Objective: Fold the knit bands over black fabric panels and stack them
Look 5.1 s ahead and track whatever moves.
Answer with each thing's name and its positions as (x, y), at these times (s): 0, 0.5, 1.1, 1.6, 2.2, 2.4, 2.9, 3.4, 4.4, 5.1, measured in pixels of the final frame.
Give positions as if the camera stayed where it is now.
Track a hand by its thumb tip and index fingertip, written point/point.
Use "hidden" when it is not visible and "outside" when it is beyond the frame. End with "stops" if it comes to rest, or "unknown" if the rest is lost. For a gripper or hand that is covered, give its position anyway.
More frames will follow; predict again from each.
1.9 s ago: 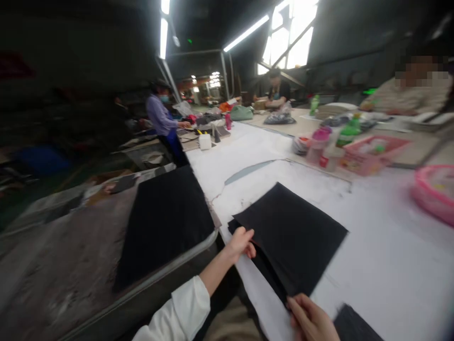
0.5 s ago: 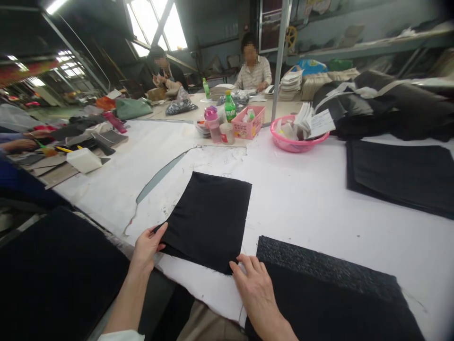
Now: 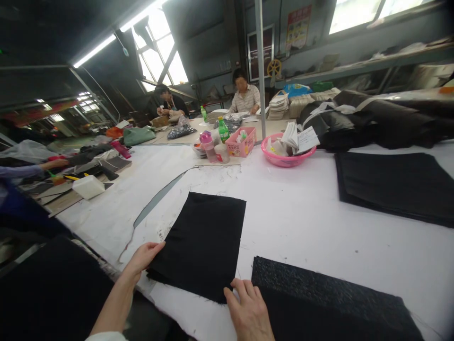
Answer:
black fabric panel with knit band: (204, 244) (205, 243) (204, 244) (204, 240) (206, 237) (207, 236) (209, 239) (202, 237) stops
black fabric panel with knit band: (330, 309) (330, 309) (330, 309) (330, 309) (330, 309) (330, 309) (330, 309) (330, 309) outside outside
left hand: (168, 242)/(164, 250) (169, 240)/(160, 249) (167, 240)/(161, 250) (166, 240)/(161, 249) (164, 241)/(159, 249) (164, 240)/(159, 249) (173, 240)/(171, 237) (212, 262)/(214, 255) (259, 309)/(266, 291) (264, 302)/(261, 302)
right hand: (232, 296)/(226, 290) (233, 299)/(226, 290) (233, 297)/(225, 290) (234, 300)/(225, 290) (232, 301)/(226, 292) (231, 305)/(220, 288) (230, 305)/(220, 290) (244, 309)/(234, 301) (278, 306)/(279, 309) (284, 309)/(285, 304)

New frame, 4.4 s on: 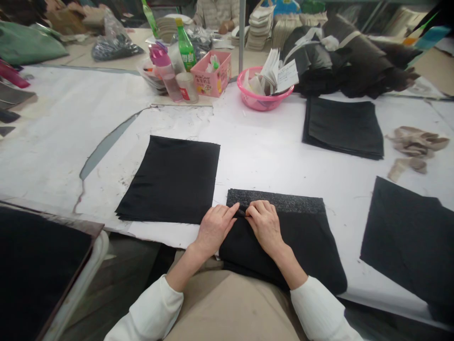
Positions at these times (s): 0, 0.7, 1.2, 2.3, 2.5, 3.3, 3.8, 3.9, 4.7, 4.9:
black fabric panel with knit band: (284, 242) (287, 233) (285, 234) (286, 226) (286, 223) (284, 217) (284, 217) (284, 217) (289, 220) (290, 223)
left hand: (233, 220)/(239, 208) (237, 215)/(235, 215) (238, 215)/(235, 215) (236, 209)/(235, 208) (234, 208)/(235, 208) (231, 209)/(235, 209) (232, 211)/(234, 212) (232, 211)/(234, 212) (227, 212)/(232, 209) (233, 216)/(242, 206)
right hand: (247, 215)/(248, 217) (252, 216)/(253, 214) (294, 217)/(305, 218) (249, 212)/(245, 208) (249, 211)/(244, 209) (248, 212)/(240, 209) stops

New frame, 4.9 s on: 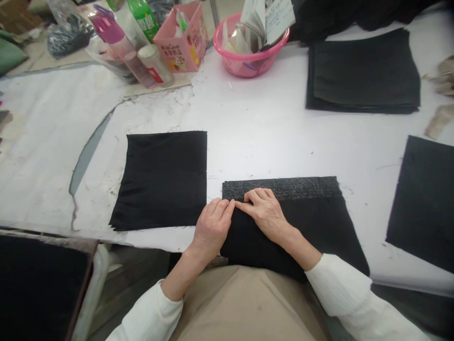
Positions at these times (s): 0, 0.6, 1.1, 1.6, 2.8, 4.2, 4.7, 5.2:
left hand: (228, 213)/(236, 202) (229, 216)/(237, 204) (232, 216)/(241, 203) (234, 215)/(245, 202) (251, 212)/(265, 201) (271, 211)/(288, 202) (279, 211)/(296, 204) (286, 209)/(304, 203)
right hand: (243, 208)/(236, 204) (254, 207)/(245, 203) (261, 206)/(253, 202) (267, 206)/(259, 202) (285, 205)/(276, 202) (310, 204)/(299, 201) (317, 204)/(306, 202) (333, 203)/(319, 201)

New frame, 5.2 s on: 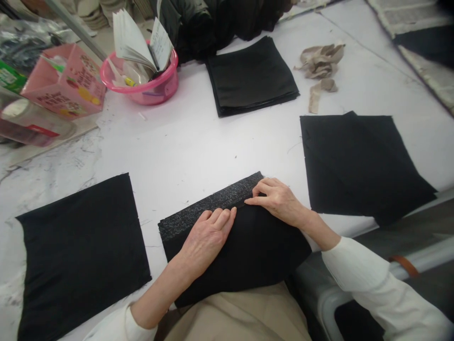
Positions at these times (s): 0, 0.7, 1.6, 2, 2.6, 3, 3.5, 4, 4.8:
left hand: (220, 225)/(236, 209) (229, 220)/(243, 205) (237, 215)/(251, 201) (244, 212)/(257, 198) (248, 209)/(261, 195) (249, 208)/(262, 195) (251, 208)/(265, 193) (251, 208)/(266, 193) (236, 218)/(247, 203)
right hand: (255, 200)/(246, 203) (262, 198)/(252, 199) (270, 195)/(260, 195) (272, 196)/(261, 195) (281, 188)/(271, 184) (277, 190)/(269, 191) (278, 193)/(270, 192) (285, 190)/(270, 186) (282, 197)/(268, 190)

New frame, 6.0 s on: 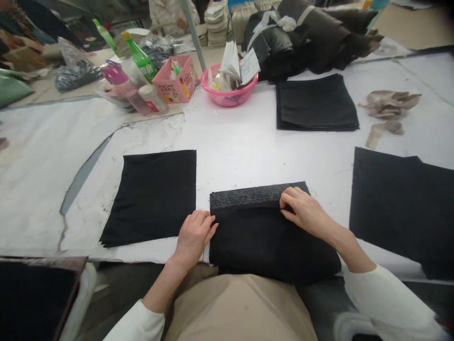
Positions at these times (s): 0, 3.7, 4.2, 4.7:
black fabric panel with knit band: (268, 237) (151, 199) (150, 195) (152, 195)
left hand: (215, 223)/(215, 220) (116, 176)/(119, 177) (114, 181)/(118, 186) (116, 200)/(114, 208)

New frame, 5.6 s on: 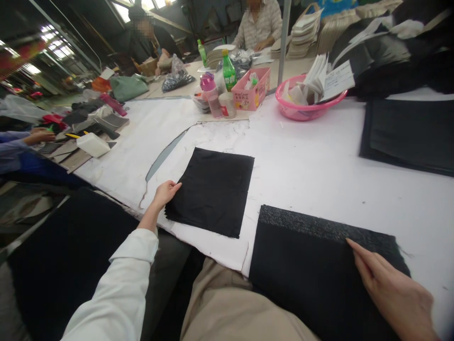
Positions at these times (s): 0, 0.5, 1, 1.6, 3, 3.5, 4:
black fabric panel with knit band: (326, 273) (326, 273) (326, 273) (323, 272) (335, 269) (348, 270) (354, 276)
left hand: (181, 184)/(177, 189) (177, 194)/(174, 187) (197, 202)/(196, 196) (267, 249)/(271, 240) (268, 232)/(265, 234) (274, 233)/(272, 235) (275, 233)/(272, 234)

